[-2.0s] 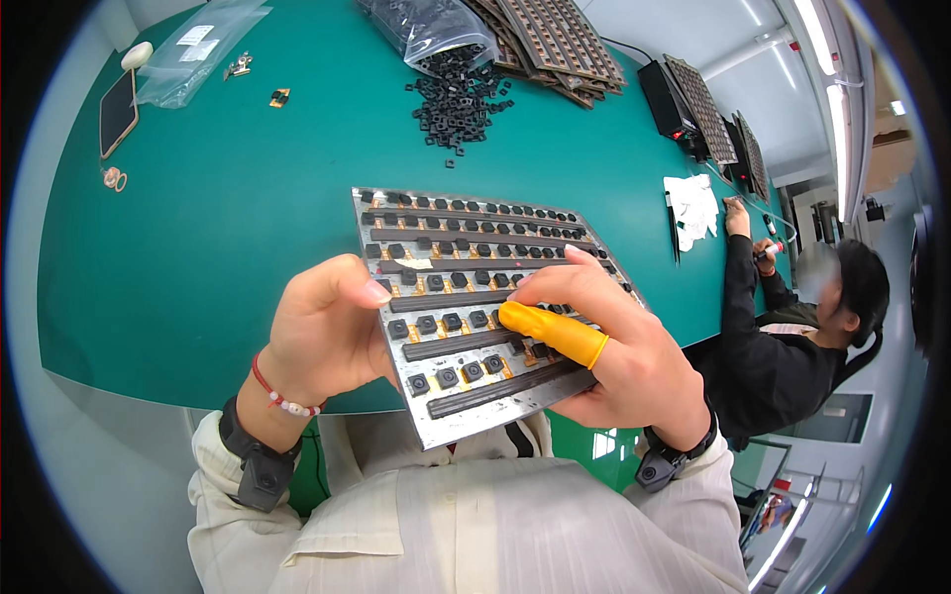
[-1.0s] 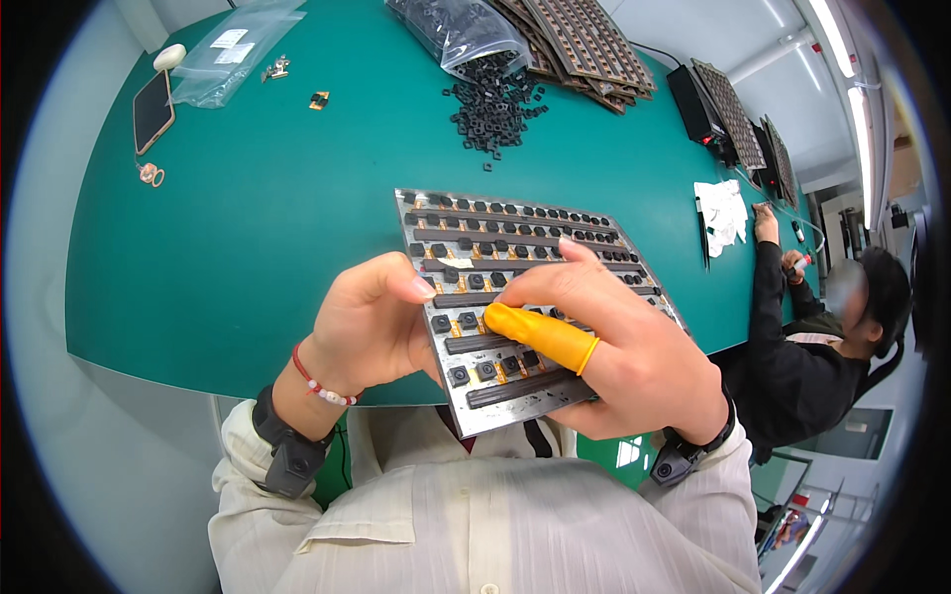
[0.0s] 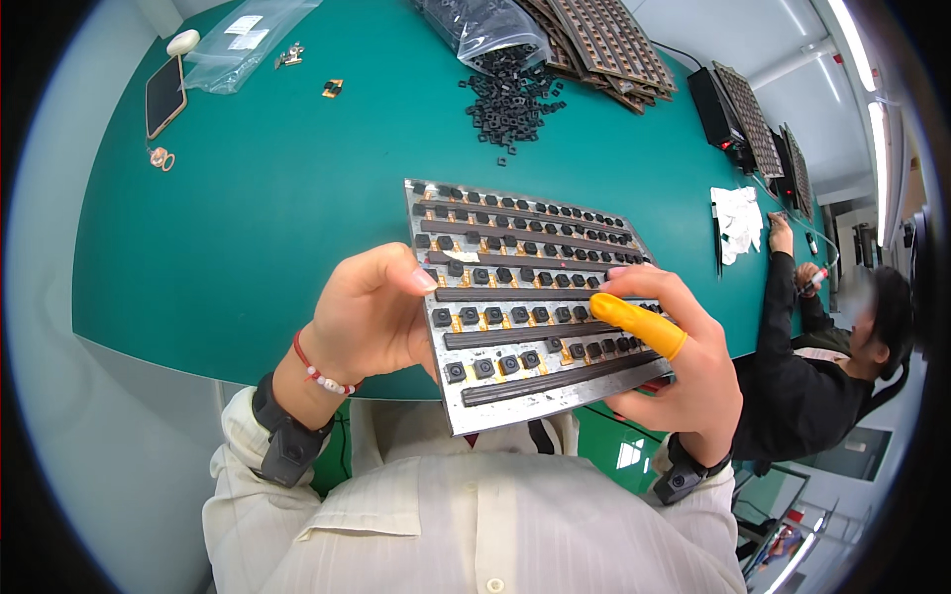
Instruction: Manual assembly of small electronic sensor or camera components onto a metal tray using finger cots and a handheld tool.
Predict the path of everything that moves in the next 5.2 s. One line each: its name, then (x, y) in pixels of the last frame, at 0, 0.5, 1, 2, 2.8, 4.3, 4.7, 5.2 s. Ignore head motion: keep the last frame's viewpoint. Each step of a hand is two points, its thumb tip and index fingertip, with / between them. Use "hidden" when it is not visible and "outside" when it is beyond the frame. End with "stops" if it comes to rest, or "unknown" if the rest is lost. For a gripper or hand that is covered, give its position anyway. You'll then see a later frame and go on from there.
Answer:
metal tray with rows of black camera modules: (532, 290) (527, 289) (534, 295) (566, 305) (568, 308) (577, 293) (570, 297) (568, 305)
left hand: (409, 270)/(490, 256) (400, 266)/(478, 249) (423, 281)/(471, 263) (458, 405)/(486, 386) (476, 405)/(500, 388) (461, 343)/(418, 290) (470, 361)/(423, 302) (464, 362)/(425, 315)
right hand: (608, 385)/(596, 310) (613, 380)/(608, 312) (600, 382)/(626, 336) (615, 381)/(654, 325) (624, 380)/(669, 315) (648, 365)/(688, 327) (637, 373)/(655, 337) (648, 373)/(646, 350)

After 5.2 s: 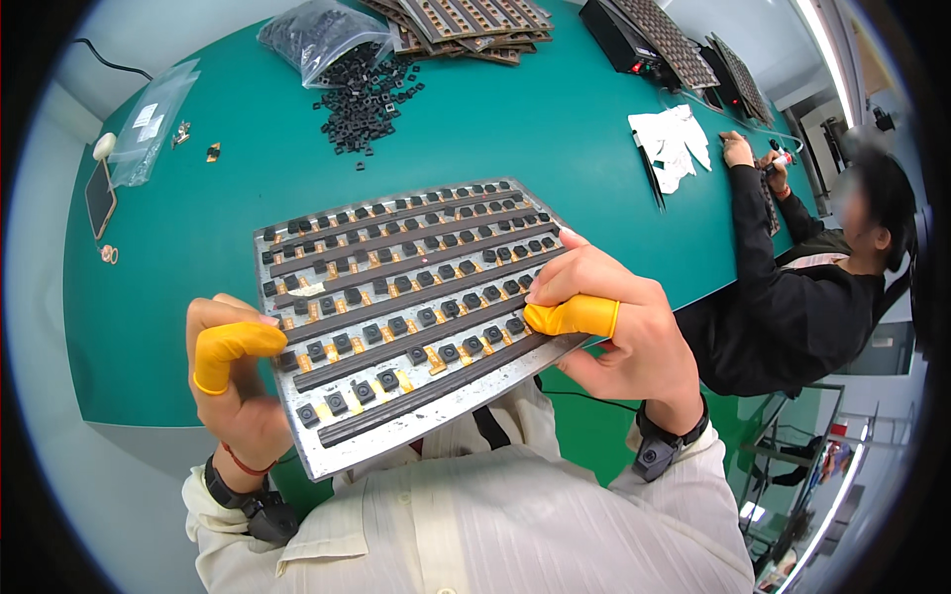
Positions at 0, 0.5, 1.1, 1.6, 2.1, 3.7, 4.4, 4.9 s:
metal tray with rows of black camera modules: (418, 294) (416, 293) (416, 292) (414, 300) (420, 297) (421, 284) (439, 283) (444, 287)
left hand: (333, 372)/(272, 338) (325, 360)/(264, 327) (333, 368)/(261, 328) (332, 368)/(267, 335) (328, 358)/(270, 334) (296, 331)/(243, 313) (292, 329)/(240, 313) (294, 336)/(250, 320)
right hand: (560, 344)/(537, 321) (559, 336)/(547, 291) (556, 347)/(541, 301) (572, 353)/(540, 325) (566, 350)/(546, 312) (575, 320)/(586, 268) (603, 308)/(619, 261) (663, 273)/(605, 264)

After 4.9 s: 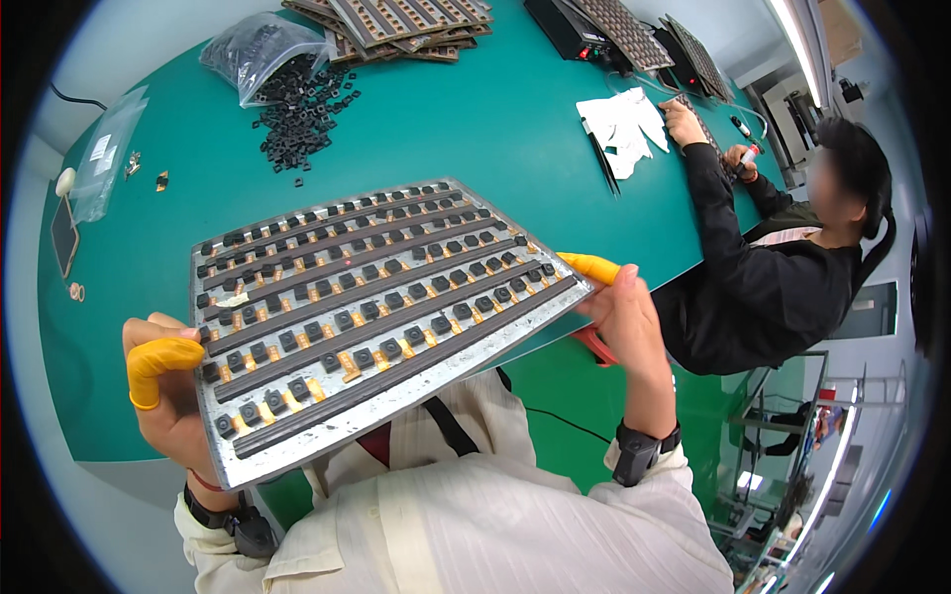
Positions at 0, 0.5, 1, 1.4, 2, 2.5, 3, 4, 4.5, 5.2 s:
metal tray with rows of black camera modules: (377, 301) (378, 314) (439, 264) (401, 365) (325, 350) (339, 352) (363, 350) (382, 347) (392, 336) (331, 318)
left hand: (238, 363)/(195, 352) (340, 475)/(263, 396) (140, 244)/(221, 223) (183, 212)/(284, 211) (155, 378)/(195, 320) (214, 454)/(239, 357) (233, 456)/(264, 358) (211, 421)/(257, 342) (228, 417)/(269, 335) (212, 391)/(260, 306)
right hand: (615, 263)/(555, 259) (583, 272)/(529, 257) (597, 160)/(542, 161) (409, 126)/(378, 183) (477, 189)/(402, 239) (490, 259)/(461, 256) (494, 244)/(472, 243) (485, 234)/(469, 195) (479, 237)/(466, 192) (488, 131)/(457, 113)

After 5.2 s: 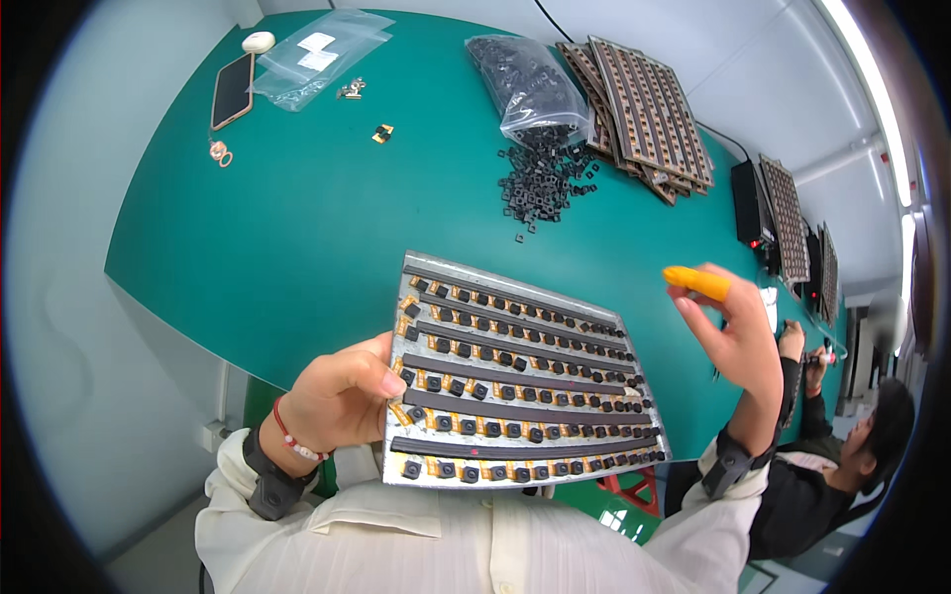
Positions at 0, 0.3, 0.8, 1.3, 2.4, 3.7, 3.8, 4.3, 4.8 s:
metal tray with rows of black camera modules: (523, 383) (520, 379) (504, 376) (510, 384) (514, 377) (506, 395) (504, 396) (515, 385) (516, 378)
left hand: (387, 381)/(448, 325) (406, 378)/(464, 327) (412, 375)/(469, 329) (411, 401)/(476, 348) (396, 370)/(449, 317) (421, 406)/(479, 356) (421, 413)/(482, 360) (411, 379)/(466, 329) (368, 357)/(442, 314)
right hand: (682, 304)/(670, 276) (572, 301)/(538, 285) (536, 313)/(513, 307) (541, 300)/(517, 300) (673, 331)/(648, 319) (505, 332)/(491, 328) (521, 326)/(497, 321) (625, 318)/(589, 305) (673, 332)/(648, 321)

